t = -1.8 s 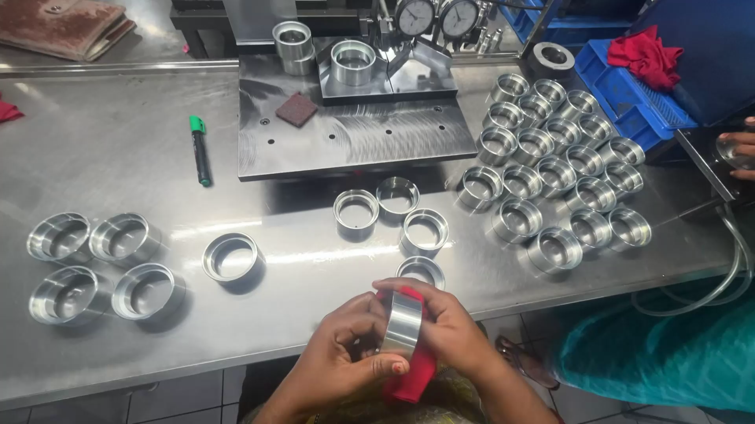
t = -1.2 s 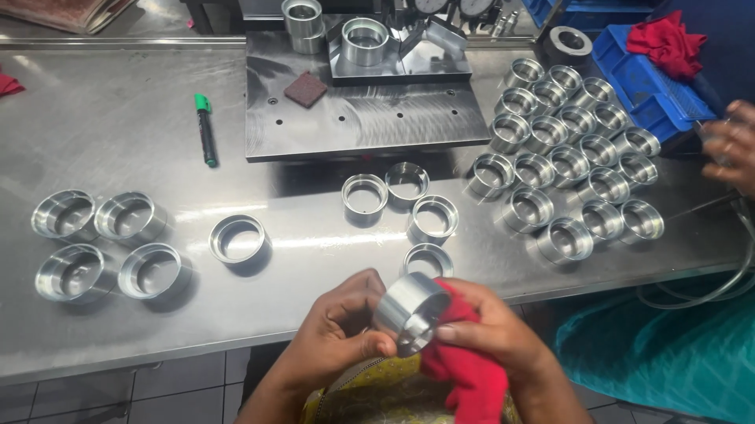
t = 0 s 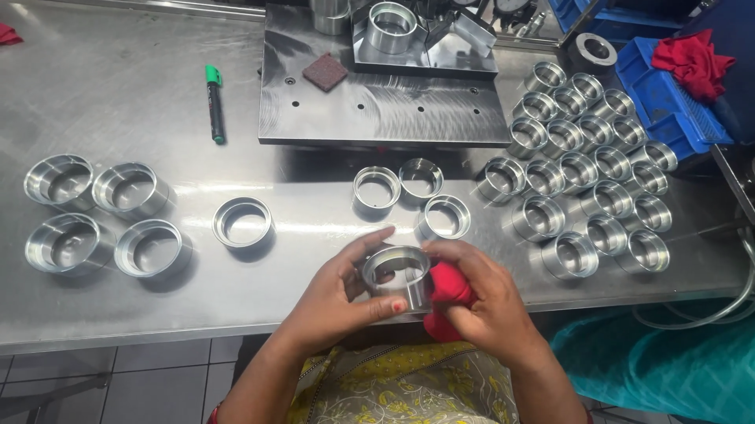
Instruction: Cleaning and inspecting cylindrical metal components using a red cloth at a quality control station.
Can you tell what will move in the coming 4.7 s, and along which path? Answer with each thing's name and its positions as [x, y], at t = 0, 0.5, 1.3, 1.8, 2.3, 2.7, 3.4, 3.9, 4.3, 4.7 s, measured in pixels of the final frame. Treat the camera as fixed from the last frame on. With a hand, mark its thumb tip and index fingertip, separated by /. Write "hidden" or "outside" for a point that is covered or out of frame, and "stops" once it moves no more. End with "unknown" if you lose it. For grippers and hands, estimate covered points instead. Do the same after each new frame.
red cloth: [447, 297] [469, 276] [477, 274] [442, 300] [498, 338] [466, 300] [482, 275] [440, 276] [442, 297] [514, 341]
shiny metal ring: [396, 278] [371, 269] [325, 257] stops
shiny metal ring: [376, 190] [376, 190] [397, 256] [428, 318] [456, 296] [427, 287] [332, 199] stops
shiny metal ring: [420, 179] [420, 179] [420, 179] [420, 179] [420, 179] [420, 179] [410, 189] [427, 305] [432, 318] [471, 294]
left hand: [402, 303]/[395, 235] [381, 307]/[356, 298] [397, 280]/[387, 271] [442, 361]/[421, 343] [421, 327]/[433, 309] [441, 326]/[438, 251] [391, 232]/[411, 208] [437, 337]/[429, 318] [451, 351]/[454, 315] [440, 325]/[449, 301]
right hand: [449, 304]/[430, 250] [461, 285]/[481, 247] [480, 297]/[483, 242] [433, 320]/[418, 296] [486, 332]/[469, 289] [475, 313]/[447, 271] [482, 283]/[487, 240] [441, 300]/[424, 273] [434, 326]/[419, 304] [500, 332]/[484, 283]

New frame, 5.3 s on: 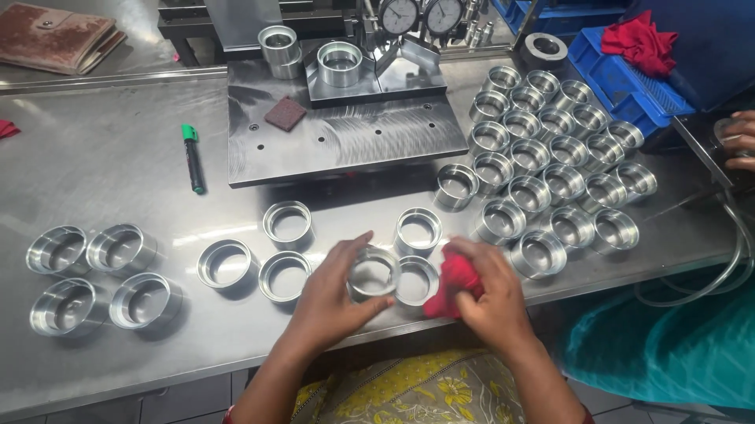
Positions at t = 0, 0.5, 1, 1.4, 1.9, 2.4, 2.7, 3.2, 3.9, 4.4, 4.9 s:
red cloth: [453, 284] [456, 278] [433, 307] [433, 307] [480, 325] [405, 306] [472, 288] [442, 325] [486, 317] [404, 273] [425, 284]
shiny metal ring: [285, 278] [285, 278] [285, 278] [285, 278] [285, 278] [285, 278] [285, 278] [285, 278] [285, 278] [285, 278] [228, 286]
shiny metal ring: [287, 224] [287, 224] [287, 224] [287, 224] [287, 224] [287, 224] [287, 224] [287, 224] [287, 224] [287, 224] [238, 224]
shiny metal ring: [373, 273] [329, 244] [329, 244] [329, 244] [329, 244] [329, 244] [329, 244] [329, 244] [329, 244] [326, 246] [286, 241]
shiny metal ring: [414, 281] [411, 284] [434, 317] [425, 318] [433, 282] [379, 279] [352, 278] [352, 278] [352, 278] [352, 278] [314, 286]
shiny metal ring: [418, 231] [418, 231] [418, 231] [418, 231] [418, 231] [417, 232] [407, 240] [442, 301] [437, 271] [377, 244] [335, 236]
shiny metal ring: [225, 265] [225, 265] [225, 265] [225, 265] [225, 265] [225, 265] [225, 265] [225, 265] [225, 265] [225, 265] [193, 268]
left hand: [398, 302]/[376, 229] [397, 313]/[402, 294] [430, 358]/[420, 343] [431, 359]/[418, 339] [403, 308]/[421, 267] [385, 257]/[406, 234] [414, 267]/[410, 258] [443, 332]/[430, 323] [401, 286]/[420, 246] [328, 271]/[343, 221] [314, 277]/[321, 233]
right hand: [469, 290]/[453, 241] [461, 284]/[461, 243] [430, 317]/[410, 281] [436, 319]/[409, 280] [471, 325]/[463, 278] [425, 311]/[398, 277] [482, 290]/[470, 254] [443, 300]/[431, 258] [469, 318]/[465, 278] [416, 285]/[390, 256] [431, 299]/[404, 265]

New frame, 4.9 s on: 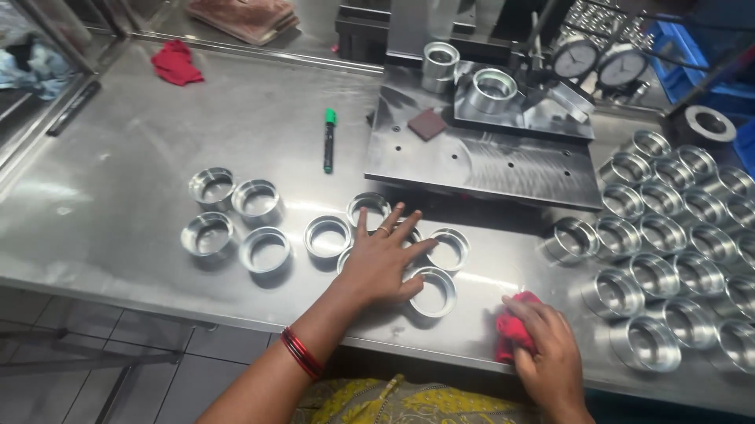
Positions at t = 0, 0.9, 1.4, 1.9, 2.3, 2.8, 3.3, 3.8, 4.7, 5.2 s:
red cloth: [516, 326] [516, 332] [495, 289] [483, 286] [497, 289] [377, 245] hidden hidden hidden hidden
shiny metal ring: [369, 211] [259, 166] hidden hidden hidden hidden hidden hidden hidden hidden
shiny metal ring: [431, 292] [303, 230] hidden hidden hidden hidden hidden hidden hidden hidden
shiny metal ring: [446, 250] [307, 193] hidden hidden hidden hidden hidden hidden hidden hidden
shiny metal ring: [571, 240] [571, 240] [571, 240] [570, 248] [579, 131] [576, 88] [580, 90] [473, 252] [467, 235] [467, 235]
shiny metal ring: [613, 292] [613, 292] [613, 292] [613, 292] [613, 292] [613, 292] [615, 272] [587, 100] [576, 103] hidden
shiny metal ring: hidden hidden [634, 230] [634, 230] [634, 230] [634, 230] [634, 230] [636, 217] [638, 196] [585, 92]
left hand: [416, 281]/[432, 242] [287, 230]/[287, 196] unknown
right hand: [525, 346]/[508, 301] [526, 349]/[532, 300] [515, 304]/[519, 271] [570, 270]/[573, 262] [571, 158]/[573, 148] [596, 149]/[609, 131] [610, 298]/[613, 282] [573, 131]/[569, 121] [649, 213]/[654, 213] [587, 114]/[585, 93]

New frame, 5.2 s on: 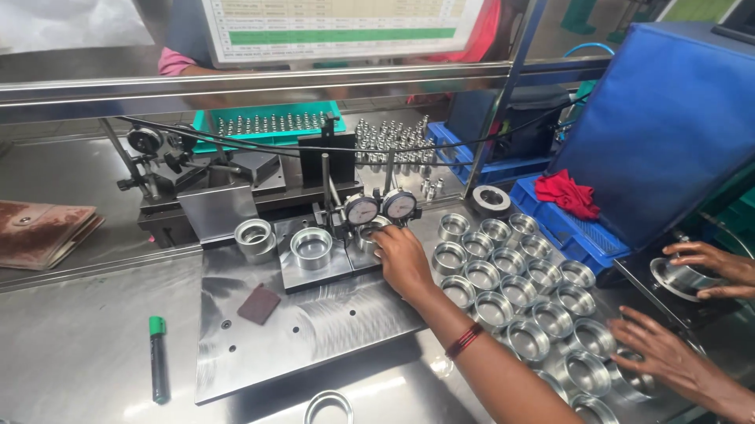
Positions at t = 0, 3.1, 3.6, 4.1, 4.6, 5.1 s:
shiny metal ring: hidden [502, 352] [431, 281] [354, 249] [378, 240] [426, 373]
shiny metal ring: hidden hidden hidden hidden [499, 344] [498, 326]
right hand: [383, 252]/[373, 237] [494, 377]/[496, 361] [434, 301]/[440, 287] [370, 260]/[363, 244] [486, 362]/[487, 325] [477, 349]/[482, 321]

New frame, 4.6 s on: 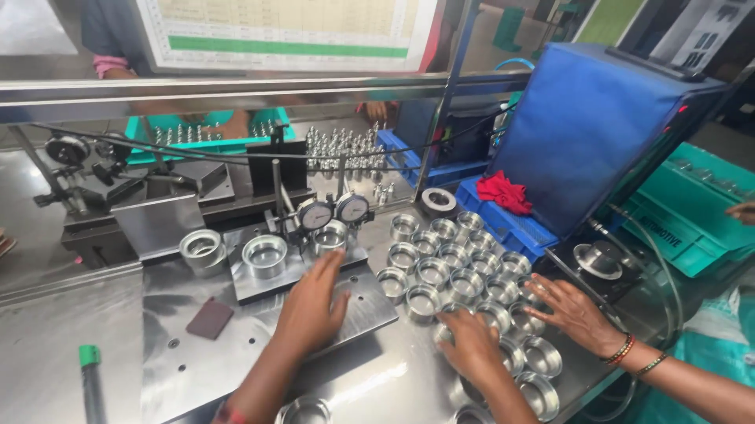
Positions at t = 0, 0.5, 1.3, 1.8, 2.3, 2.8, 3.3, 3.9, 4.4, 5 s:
shiny metal ring: [330, 238] [384, 360] outside outside outside hidden hidden hidden hidden hidden
shiny metal ring: [449, 326] [448, 310] [372, 275] [318, 245] [327, 236] [342, 369] [319, 377] [312, 388] stops
shiny metal ring: hidden hidden hidden hidden [404, 295] [331, 244] [320, 238] [327, 291] [360, 375] [336, 382]
shiny metal ring: hidden hidden hidden hidden hidden hidden [433, 309] [381, 258] [327, 235] [326, 263]
left hand: [343, 297]/[339, 255] [356, 389]/[367, 373] outside outside [333, 274]/[334, 239] [339, 403]/[336, 389] [338, 385]/[320, 381] [330, 322]/[329, 314] [366, 410]/[365, 403] [335, 294]/[330, 288]
right hand: [440, 345]/[439, 311] [431, 335]/[434, 308] [378, 298]/[386, 279] [343, 256]/[333, 242] [406, 311]/[404, 303] [339, 264]/[336, 255] [420, 312]/[425, 297] [386, 285]/[385, 273] [360, 259]/[345, 245] [441, 320]/[448, 310]

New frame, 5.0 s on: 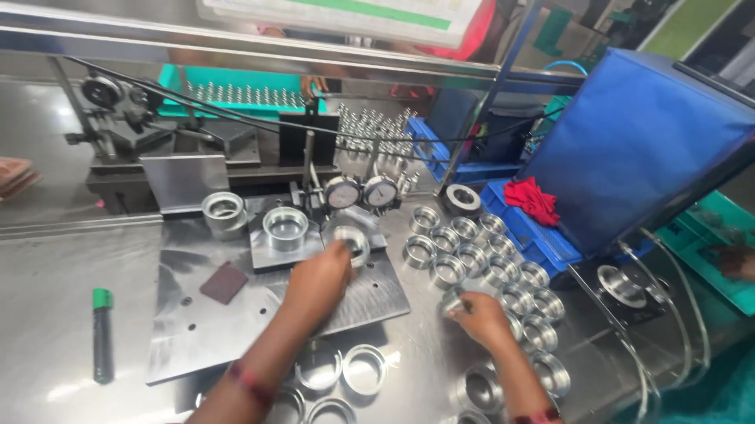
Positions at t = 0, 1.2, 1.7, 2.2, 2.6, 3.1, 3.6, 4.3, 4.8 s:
shiny metal ring: [349, 244] [320, 423] [320, 423] hidden hidden hidden hidden hidden hidden
shiny metal ring: [455, 306] [342, 221] [418, 415] [391, 420] [382, 417] hidden hidden hidden hidden
shiny metal ring: [480, 387] [473, 381] [471, 372] [353, 246] [340, 228] [325, 221] [414, 355] [402, 360] [402, 360]
shiny metal ring: hidden hidden outside hidden hidden hidden [460, 392] [352, 228] [387, 280]
left hand: [350, 277]/[346, 270] [334, 259]/[349, 221] outside outside [362, 370]/[365, 343] [344, 254]/[335, 231] [404, 383]/[406, 376] [386, 382]/[387, 360] [384, 390]/[386, 359]
right hand: [451, 318]/[459, 309] [475, 399]/[482, 393] [460, 371]/[466, 372] [357, 266]/[355, 255] [371, 257]/[359, 235] unknown

